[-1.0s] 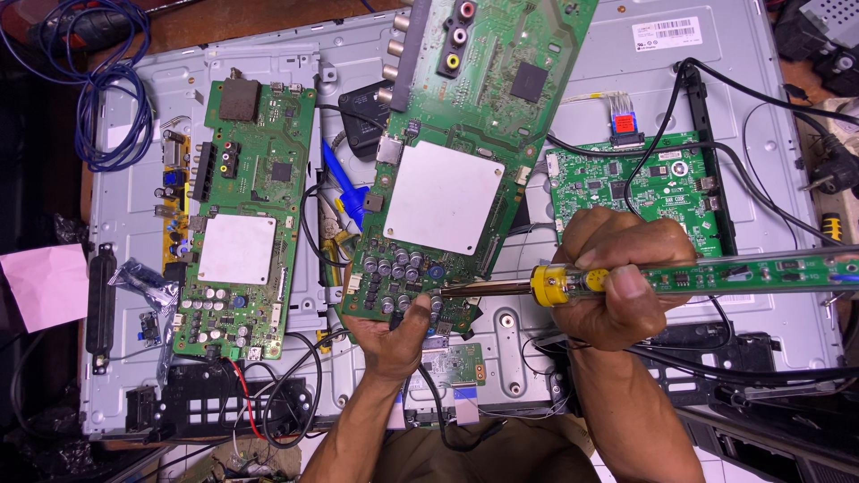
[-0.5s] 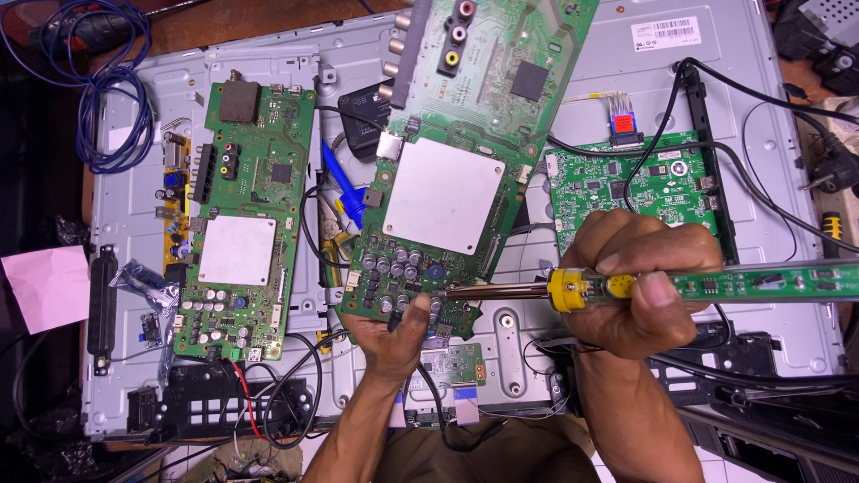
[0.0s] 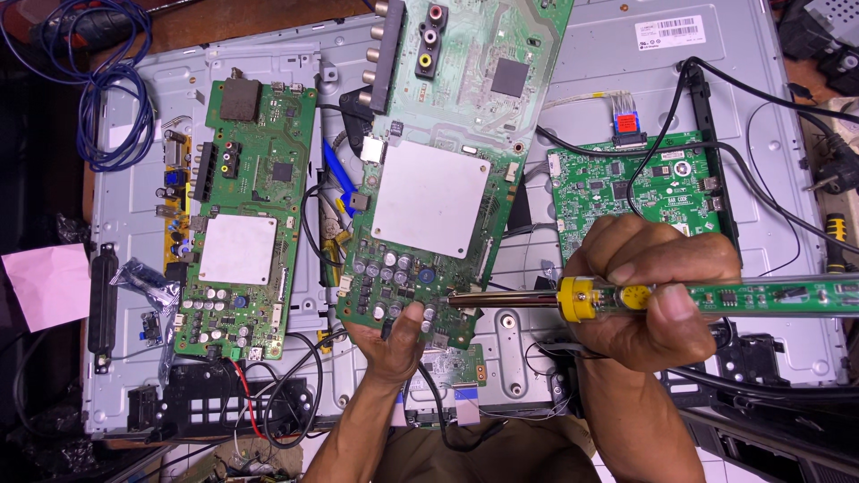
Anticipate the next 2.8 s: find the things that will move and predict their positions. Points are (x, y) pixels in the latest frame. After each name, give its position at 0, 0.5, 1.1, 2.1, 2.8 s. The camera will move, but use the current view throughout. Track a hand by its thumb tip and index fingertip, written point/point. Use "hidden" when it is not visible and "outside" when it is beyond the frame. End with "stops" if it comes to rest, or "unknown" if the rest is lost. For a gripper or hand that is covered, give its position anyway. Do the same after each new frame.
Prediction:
large green circuit board with white heatsink: (448, 150) (494, 163) (510, 170) (465, 155) (461, 152)
soldering iron with clear handle and yellow collar: (678, 298) (652, 247) (649, 248) (634, 227) (617, 235)
left hand: (415, 312)/(354, 277) (428, 318)/(375, 244) (432, 331)/(388, 249) (399, 313)/(351, 244) (397, 310)/(347, 241)
right hand: (658, 296)/(633, 282) (659, 239)/(615, 247) (658, 241)/(613, 242) (637, 213)/(603, 220) (611, 227)/(590, 230)

